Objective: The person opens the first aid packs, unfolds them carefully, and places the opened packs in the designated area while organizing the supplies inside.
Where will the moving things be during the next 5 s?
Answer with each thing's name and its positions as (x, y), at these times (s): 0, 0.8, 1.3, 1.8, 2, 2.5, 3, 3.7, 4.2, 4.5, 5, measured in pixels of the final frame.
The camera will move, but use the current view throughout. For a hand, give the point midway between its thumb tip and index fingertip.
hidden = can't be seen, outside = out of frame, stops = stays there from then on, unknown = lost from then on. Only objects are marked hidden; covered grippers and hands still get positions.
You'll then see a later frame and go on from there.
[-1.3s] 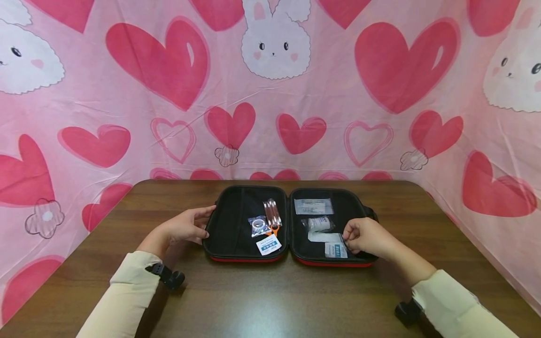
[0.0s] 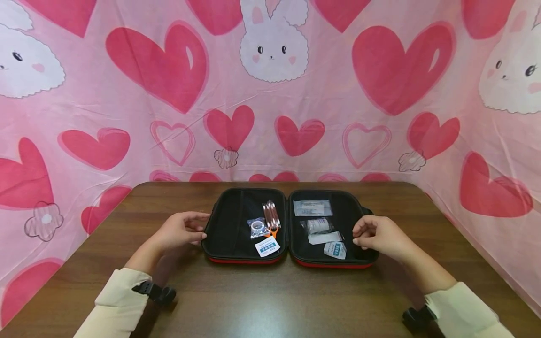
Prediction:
bagged medical tape roll: (258, 226) (258, 226) (258, 226) (258, 226) (258, 226) (258, 226) (259, 226) (256, 229) (251, 222) (244, 214) (228, 205)
left hand: (205, 229) (203, 215) (214, 213) (226, 214) (234, 212) (248, 213) (258, 224) (257, 227) (248, 217) (239, 209) (221, 201)
right hand: (356, 241) (370, 216) (371, 207) (372, 215) (373, 220) (375, 224) stops

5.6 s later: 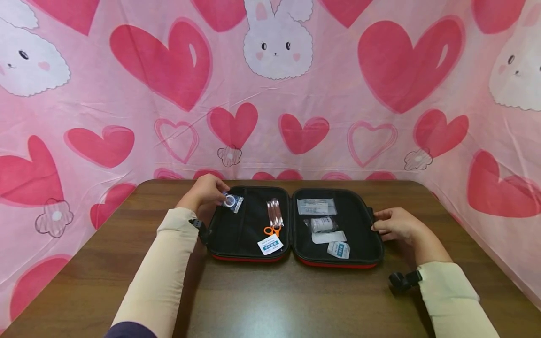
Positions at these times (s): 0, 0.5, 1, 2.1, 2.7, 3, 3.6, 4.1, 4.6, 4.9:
bagged medical tape roll: (231, 201) (238, 200) (249, 200) (256, 201) stops
pack of brown iodine swabs: (275, 213) (275, 213) (275, 213) (275, 213) (275, 213) (275, 213) (274, 212) (270, 217) (270, 216) (264, 214)
left hand: (226, 197) (233, 197) (241, 200) (240, 196) (253, 196) (263, 201) (277, 210) (268, 212) (258, 213) (255, 209)

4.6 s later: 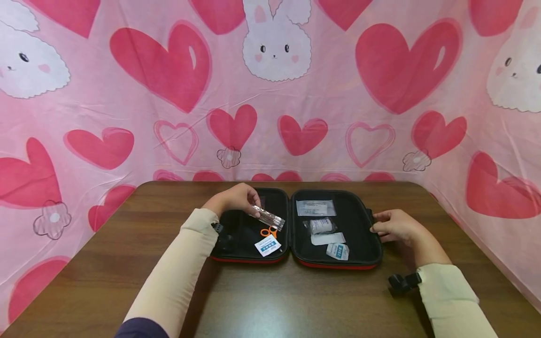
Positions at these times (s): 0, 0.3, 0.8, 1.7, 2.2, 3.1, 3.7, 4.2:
pack of brown iodine swabs: (269, 218) (263, 215) (255, 210) (231, 210) (223, 213) (236, 215) (249, 217) (253, 215)
left hand: (257, 214) (254, 210) (244, 205) (217, 207) (211, 211) (225, 212) (233, 215) (237, 214)

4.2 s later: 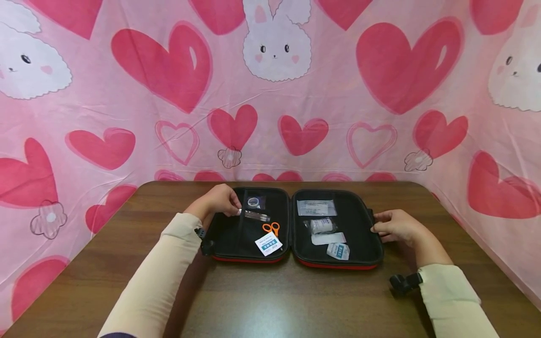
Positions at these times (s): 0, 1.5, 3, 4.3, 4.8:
white and blue alcohol wipe packet: (269, 243) (269, 243) (268, 242) (261, 239) (253, 234)
left hand: (237, 214) (238, 211) (267, 242) (259, 233) (249, 228)

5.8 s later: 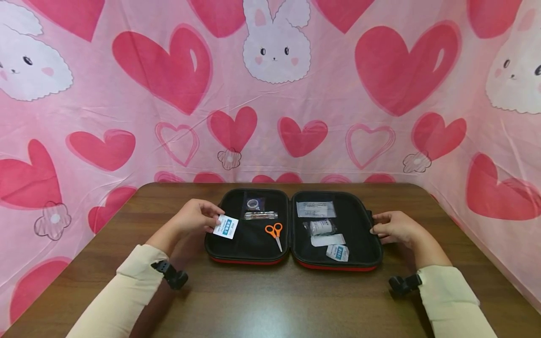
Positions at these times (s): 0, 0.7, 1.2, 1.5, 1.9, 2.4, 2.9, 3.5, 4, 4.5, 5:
white and blue alcohol wipe packet: (226, 226) (233, 230) (244, 232) (249, 233) stops
left hand: (220, 221) (229, 225) (238, 228) (241, 228) (241, 227) (242, 221) (266, 223) (277, 231) (274, 236) (272, 234) (265, 235)

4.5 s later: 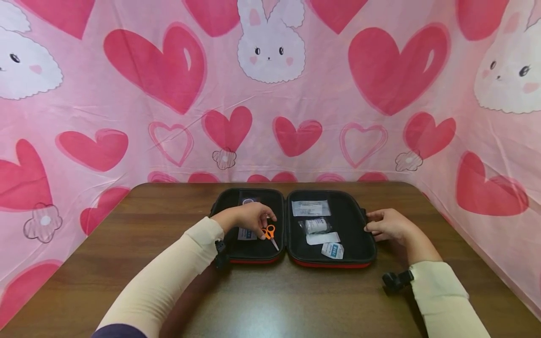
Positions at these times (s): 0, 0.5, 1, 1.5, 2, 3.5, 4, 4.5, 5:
orange-handled scissors: (270, 236) (266, 238) (260, 237) (251, 232) (236, 225) (208, 237) (211, 237) (227, 242) (234, 243)
left hand: (268, 233) (261, 234) (255, 231) (246, 225) (230, 219) (199, 232) (204, 231) (218, 235) (227, 239)

